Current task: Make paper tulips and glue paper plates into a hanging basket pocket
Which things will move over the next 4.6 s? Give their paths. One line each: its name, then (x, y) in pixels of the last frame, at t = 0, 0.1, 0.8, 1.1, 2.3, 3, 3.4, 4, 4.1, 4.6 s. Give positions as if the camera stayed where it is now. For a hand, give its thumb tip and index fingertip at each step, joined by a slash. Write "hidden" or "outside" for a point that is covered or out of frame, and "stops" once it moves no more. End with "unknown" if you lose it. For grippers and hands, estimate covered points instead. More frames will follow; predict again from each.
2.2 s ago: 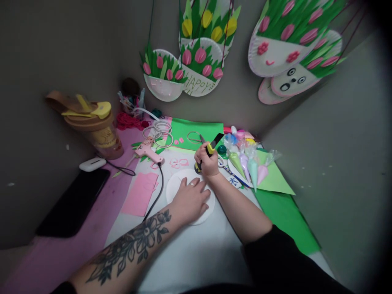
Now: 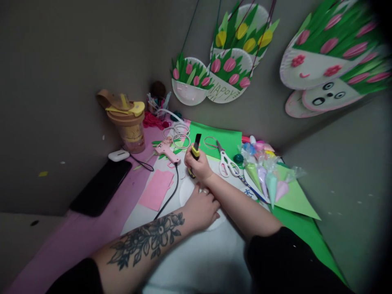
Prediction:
white paper plate pocket: (202, 203) (202, 203) (205, 202) (208, 202) (228, 195) (217, 154) (206, 162) (197, 160) (193, 160) (194, 160)
black and yellow utility knife: (195, 154) (196, 154) (293, 185) (301, 210) (346, 219) (365, 224) (258, 218) (244, 215) (243, 216) (239, 214)
left hand: (221, 215)/(218, 205) (221, 216)/(218, 205) (212, 206)/(211, 196) (205, 194)/(198, 198) (225, 181)/(225, 179) (218, 167)/(200, 135) (206, 170)/(193, 142) (194, 170)/(181, 143) (189, 167)/(177, 143) (185, 165)/(180, 146)
right hand: (187, 152)/(190, 156) (187, 152)/(190, 157) (281, 166)/(273, 173) (289, 188)/(281, 193) (305, 192)/(296, 192) (313, 193)/(293, 191) (234, 222)/(238, 213) (222, 215)/(229, 208) (221, 219)/(228, 209) (223, 221)/(229, 206)

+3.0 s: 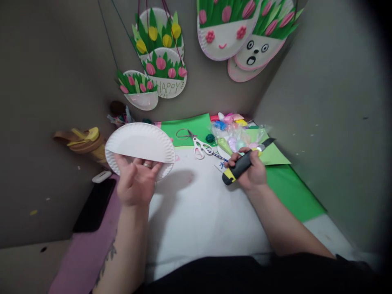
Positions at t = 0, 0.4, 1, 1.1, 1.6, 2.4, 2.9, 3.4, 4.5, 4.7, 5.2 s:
white paper plate pocket: (140, 151) (150, 158) (140, 160) (138, 162) (138, 161) (145, 162) (159, 167) (159, 171) (162, 171) (164, 171) (178, 188)
black and yellow utility knife: (246, 161) (208, 185) (199, 187) (199, 188) (196, 188) (172, 170) (172, 170) (172, 170) (198, 167) (199, 167) (218, 147)
left hand: (138, 162)/(122, 143) (148, 165)/(134, 147) (137, 168)/(123, 152) (134, 168)/(120, 153) (130, 167)/(124, 154) (143, 169)/(146, 164) (169, 171)/(169, 161) (169, 174)/(172, 168) (157, 169)/(157, 158) (159, 169)/(156, 157) (183, 184)/(187, 176)
right hand: (253, 148)/(242, 152) (212, 196)/(213, 187) (202, 194)/(207, 186) (203, 197)/(207, 187) (204, 198)/(207, 184) (193, 156)/(189, 152) (175, 153)/(167, 154) (188, 139)/(183, 140) (208, 176)/(211, 170) (209, 176)/(211, 170) (219, 153)/(214, 157)

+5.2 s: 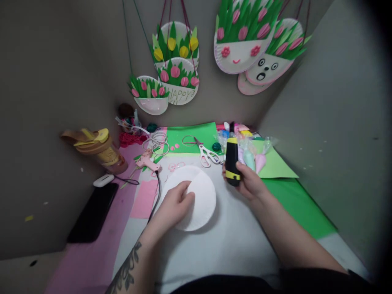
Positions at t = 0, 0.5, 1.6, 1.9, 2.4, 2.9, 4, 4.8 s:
white paper plate pocket: (189, 198) (186, 201) (186, 202) (186, 202) (186, 202) (186, 202) (185, 203) (168, 173)
black and yellow utility knife: (232, 157) (231, 167) (217, 169) (225, 169) (225, 168) (224, 172) (216, 183) (205, 172)
left hand: (195, 193)/(198, 185) (195, 199)/(200, 187) (194, 199)/(199, 189) (194, 199)/(199, 191) (193, 200)/(198, 191) (193, 200)/(199, 192) (193, 199)/(198, 191) (169, 175)/(166, 175)
right hand: (232, 162)/(224, 166) (211, 177)/(212, 169) (207, 181)/(208, 173) (209, 178)/(210, 169) (212, 176)/(215, 168) (211, 182)/(212, 173) (209, 193)/(211, 185) (210, 177)/(210, 167)

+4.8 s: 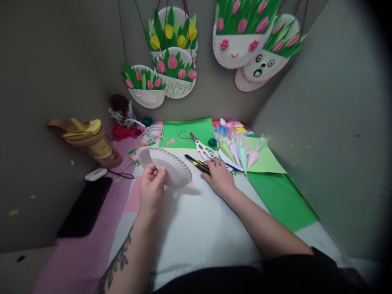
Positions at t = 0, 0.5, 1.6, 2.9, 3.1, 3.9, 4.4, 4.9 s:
white paper plate pocket: (164, 167) (165, 166) (160, 167) (168, 174) (169, 174) (171, 170) (167, 170) (166, 173)
left hand: (165, 168)/(162, 169) (165, 168)/(162, 168) (165, 169)/(162, 171) (176, 182)/(177, 179) (176, 181)/(178, 178) (179, 179)/(182, 177) (173, 175)/(170, 175) (174, 176)/(168, 171)
right hand: (205, 171)/(206, 162) (193, 211)/(197, 184) (210, 205)/(207, 190) (197, 198)/(194, 184) (207, 170)/(201, 162) (200, 170)/(198, 170) (213, 153)/(213, 158) (207, 155)/(203, 158)

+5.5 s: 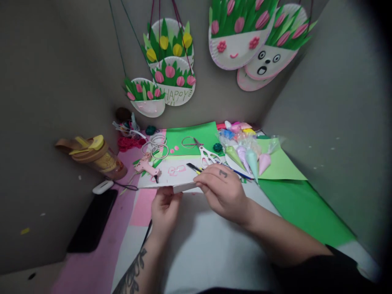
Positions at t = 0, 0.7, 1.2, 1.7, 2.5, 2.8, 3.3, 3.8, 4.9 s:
white paper plate pocket: (171, 183) (174, 186) (174, 188) (177, 190) (177, 190) (178, 190) (178, 190) (179, 190) (169, 185)
left hand: (180, 193)/(175, 195) (183, 190)/(178, 192) (183, 191)/(182, 193) (188, 198)/(190, 197) (188, 195)/(189, 196) (188, 196)/(189, 198) (187, 194)/(188, 197) (188, 196)/(189, 197) (168, 188)/(163, 177)
right hand: (200, 183)/(194, 184) (195, 175)/(196, 177) (207, 164)/(209, 175) (198, 172)/(197, 178) (196, 172)/(196, 175) (206, 160)/(203, 164) (198, 168)/(197, 169) (210, 156)/(209, 166) (202, 177)/(197, 178)

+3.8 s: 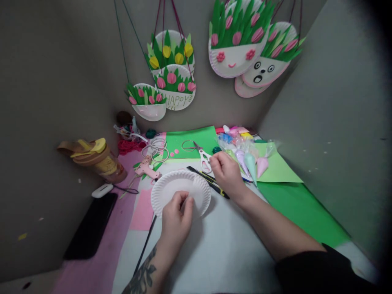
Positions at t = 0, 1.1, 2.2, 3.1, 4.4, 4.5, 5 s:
white paper plate pocket: (181, 193) (172, 188) (175, 186) (168, 184) stops
left hand: (190, 199)/(191, 201) (172, 191)/(166, 180) (172, 188)/(164, 177) (166, 187)/(160, 179) (162, 182)/(158, 178) stops
right hand: (212, 160)/(211, 169) (205, 179)/(201, 181) (195, 195)/(194, 179) (214, 171)/(217, 180) (210, 173)/(207, 172) (202, 184)/(199, 181) (219, 171)/(217, 178)

